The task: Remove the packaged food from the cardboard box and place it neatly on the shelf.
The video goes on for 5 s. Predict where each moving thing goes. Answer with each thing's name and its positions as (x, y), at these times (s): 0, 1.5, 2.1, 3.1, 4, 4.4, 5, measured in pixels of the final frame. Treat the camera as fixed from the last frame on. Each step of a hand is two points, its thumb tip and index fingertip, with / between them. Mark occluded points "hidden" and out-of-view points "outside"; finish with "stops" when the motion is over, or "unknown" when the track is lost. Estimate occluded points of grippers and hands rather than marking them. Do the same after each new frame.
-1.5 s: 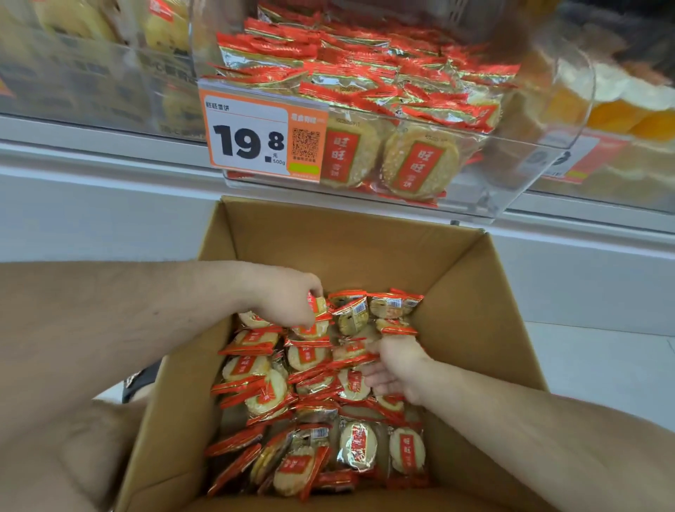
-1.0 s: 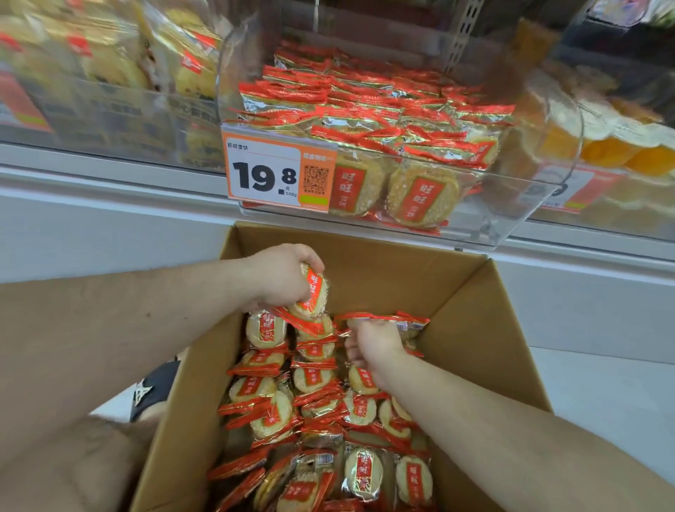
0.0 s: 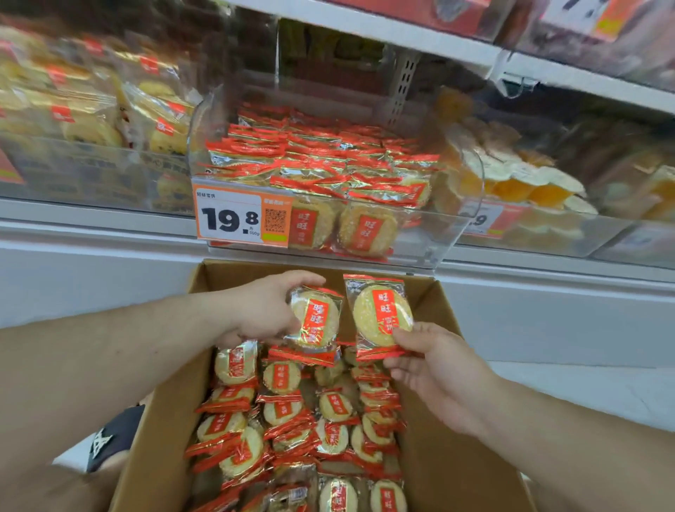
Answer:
stack of red-edged rice cracker packets: (313, 321) (474, 151) (411, 164) (410, 196) (403, 193) (403, 192) (419, 208)
left hand: (296, 331)/(327, 278) (351, 269)/(379, 202) (392, 223)/(421, 173) (376, 215)/(399, 176) (382, 209)/(392, 184) (376, 214)/(391, 187) (297, 300)/(313, 291)
right hand: (387, 333)/(390, 332) (472, 173)/(475, 126) (427, 139)/(408, 135) (408, 215)/(416, 175) (404, 193)/(402, 156) (409, 200)/(407, 154) (339, 293)/(343, 295)

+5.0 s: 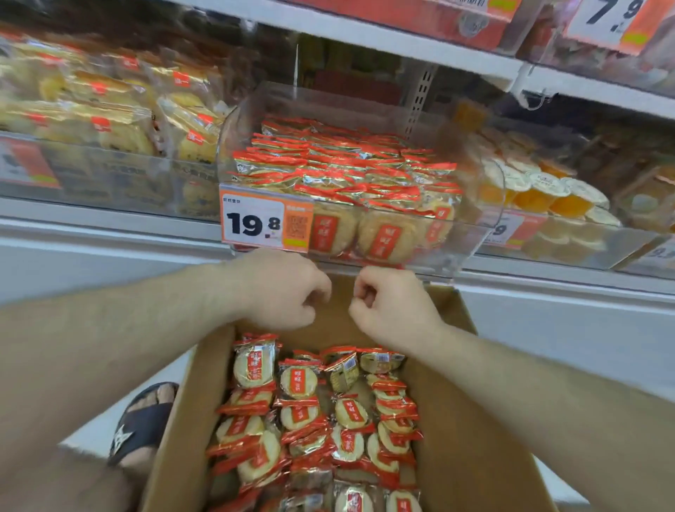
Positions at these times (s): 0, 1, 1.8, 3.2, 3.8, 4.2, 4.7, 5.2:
stack of red-edged rice cracker packets: hidden (282, 324) (266, 330) (423, 311) (474, 183) (442, 194) (440, 224) (427, 238)
left hand: (317, 306)/(331, 297) (282, 324)/(288, 279) (252, 319)/(292, 294) (418, 330)/(458, 209) (422, 224)/(438, 201) (394, 203)/(418, 190) (392, 207)/(413, 194) (389, 210)/(414, 193)
right hand: (358, 300)/(361, 302) (287, 340)/(279, 348) (311, 365)/(320, 366) (414, 339)/(413, 262) (494, 170)/(470, 144) (451, 165)/(438, 164) (460, 215)/(443, 203) (441, 245)/(441, 241)

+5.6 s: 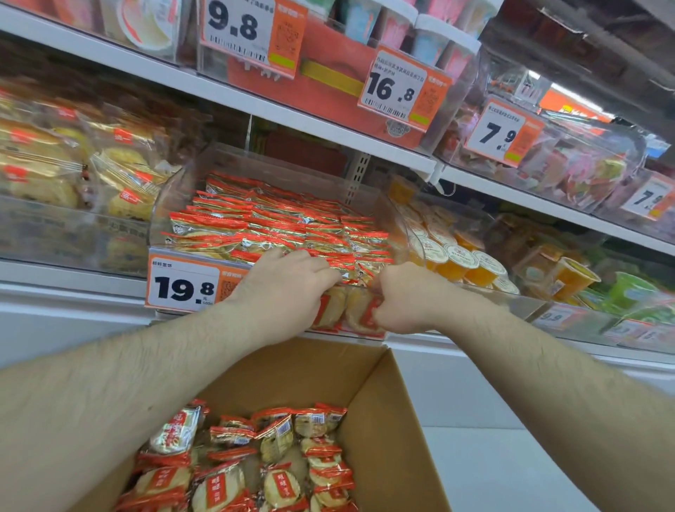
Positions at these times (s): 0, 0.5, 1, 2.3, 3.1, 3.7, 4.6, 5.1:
stack of red-edged rice cracker packets: hidden hidden hidden (200, 449) (234, 402) (317, 320) (327, 281) (315, 256)
left hand: (324, 277)/(351, 259) (319, 286)/(346, 264) (219, 386)/(242, 376) (199, 442)/(223, 404) (231, 396)/(264, 369) (339, 319)/(347, 269) (218, 210)/(180, 166) (167, 207)/(170, 179)
right hand: (384, 307)/(390, 312) (377, 294)/(388, 300) (282, 420)/(275, 434) outside (332, 403)/(340, 411) (338, 335)/(380, 344) (327, 283)/(328, 273) (303, 252)/(305, 250)

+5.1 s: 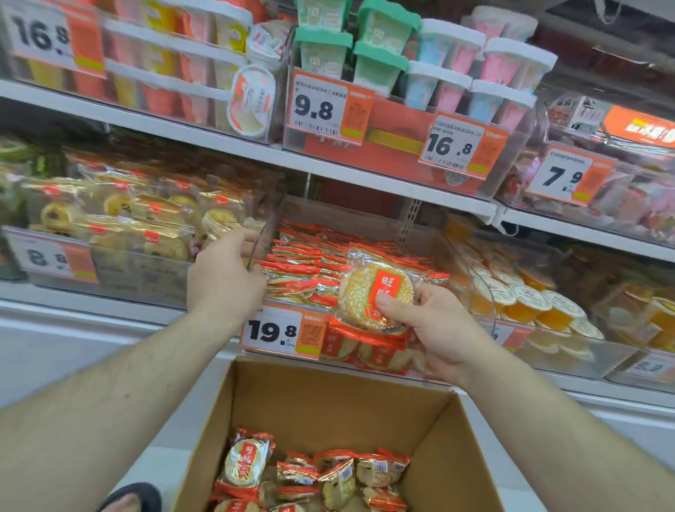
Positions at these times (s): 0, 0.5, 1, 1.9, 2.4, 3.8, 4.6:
stack of red-edged rice cracker packets: (378, 297) (330, 211) (316, 205) (303, 211) stops
left hand: (258, 259)/(260, 236) (264, 251)/(267, 231) (265, 250)/(265, 228) (265, 250)/(264, 225) (320, 296)/(326, 286) (285, 454)/(278, 404) (293, 407)/(306, 422)
right hand: (374, 299)/(375, 296) (317, 209)/(331, 217) (307, 203)/(329, 207) (322, 225)/(316, 230) (354, 269)/(348, 283) (284, 490)/(281, 484) outside

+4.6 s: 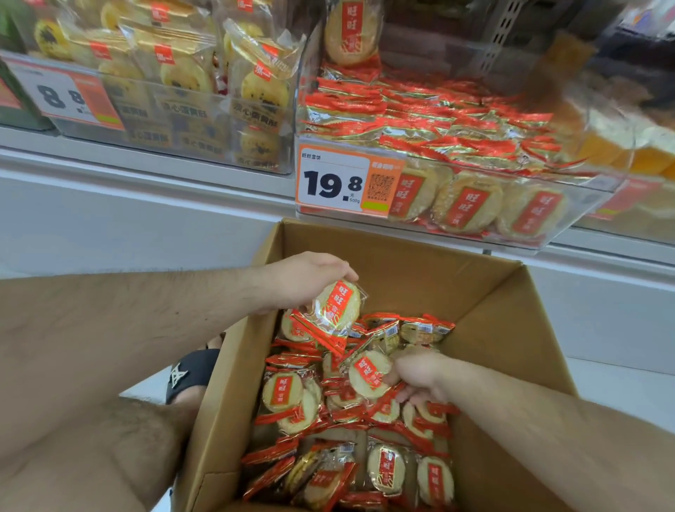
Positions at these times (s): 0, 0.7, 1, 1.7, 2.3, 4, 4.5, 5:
stack of red-edged rice cracker packets: (334, 306) (441, 281) (463, 242) (514, 86) (374, 30) (349, 32) stops
stack of red-edged rice cracker packets: hidden hidden hidden hidden hidden (284, 394) (284, 394) (311, 389)
left hand: (348, 263)/(361, 279) (451, 282)/(449, 246) (464, 253)/(458, 210) (390, 77)/outside (307, 96)/(312, 34) (390, 226)/(412, 213) unknown
right hand: (385, 381)/(389, 370) (440, 327)/(439, 307) (478, 265)/(468, 258) (512, 101)/(512, 110) (371, 28)/(391, 10) (428, 250)/(416, 249) (333, 386)/(335, 396) (334, 406)/(332, 408)

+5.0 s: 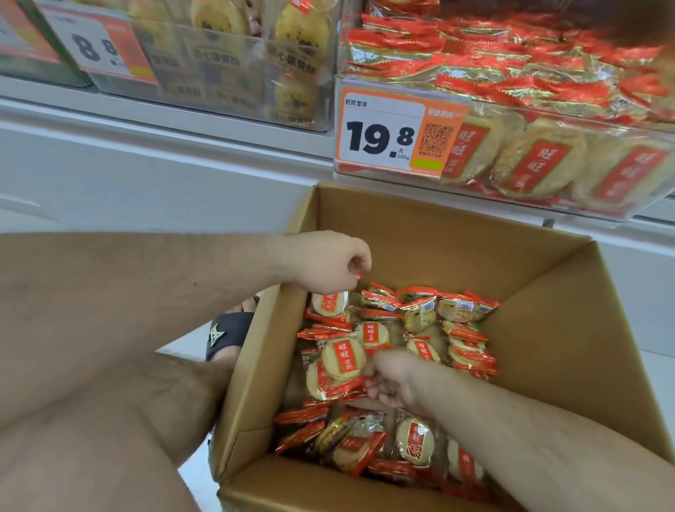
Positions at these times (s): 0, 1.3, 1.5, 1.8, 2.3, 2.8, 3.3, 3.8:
stack of red-edged rice cracker packets: (343, 359) (330, 292) (330, 292) (351, 288) (510, 260) (610, 41) outside outside
left hand: (352, 276)/(366, 268) (341, 281)/(366, 249) (339, 282)/(368, 251) (345, 276)/(384, 251) (466, 265)/(491, 206) (539, 83)/outside (366, 35)/outside (358, 52)/outside

